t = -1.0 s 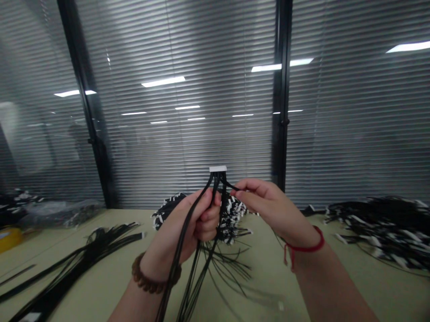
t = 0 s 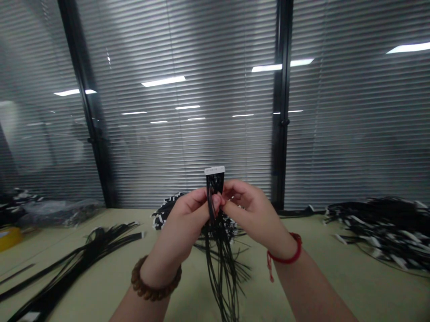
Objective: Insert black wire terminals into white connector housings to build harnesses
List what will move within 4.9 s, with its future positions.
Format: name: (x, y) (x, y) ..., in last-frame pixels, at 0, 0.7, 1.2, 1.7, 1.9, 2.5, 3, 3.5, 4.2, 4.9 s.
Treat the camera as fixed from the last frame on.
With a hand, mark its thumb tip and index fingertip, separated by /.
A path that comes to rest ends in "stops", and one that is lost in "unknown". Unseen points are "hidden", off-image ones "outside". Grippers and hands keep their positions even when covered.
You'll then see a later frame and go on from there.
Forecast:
black wire harness with white connectors: (215, 213) (214, 212) (210, 209) (209, 208) (218, 213) (226, 215) (215, 221) (193, 208) (169, 190) (180, 206)
left hand: (224, 199)/(224, 202) (221, 193)/(225, 194) (214, 189)/(217, 195) (217, 190)/(222, 190) (224, 199)/(231, 196) (222, 207)/(205, 205) (221, 201)/(222, 207) (200, 185)/(202, 191) (169, 181)/(173, 185) (187, 197)/(186, 196)
right hand: (215, 199)/(215, 196) (216, 197)/(220, 192) (219, 199)/(223, 193) (225, 201)/(216, 202) (216, 216)/(210, 207) (215, 203)/(216, 217) (207, 220)/(203, 227) (274, 183)/(234, 177) unknown

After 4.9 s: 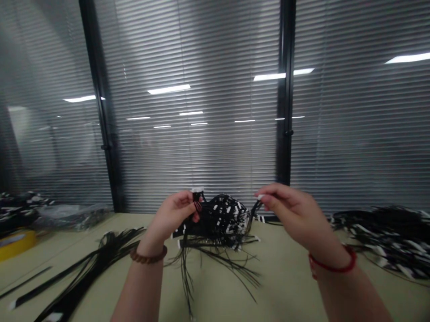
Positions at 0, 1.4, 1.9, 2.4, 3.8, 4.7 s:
black wire harness with white connectors: (198, 213) (249, 219) (242, 305) (244, 301) (232, 319) (238, 314)
left hand: (203, 204)/(202, 204) (225, 270)/(224, 275) unknown
right hand: (258, 195)/(255, 196) (256, 197)/(251, 196) (229, 262)/(227, 265) (225, 266)/(227, 273) (220, 309)/(222, 310) (228, 288)/(232, 302)

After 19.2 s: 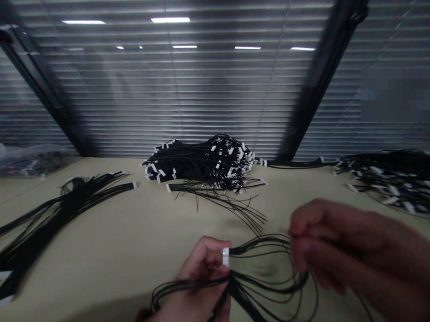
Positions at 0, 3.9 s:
black wire harness with white connectors: (235, 281) (244, 287)
right hand: (301, 237)/(293, 245) outside

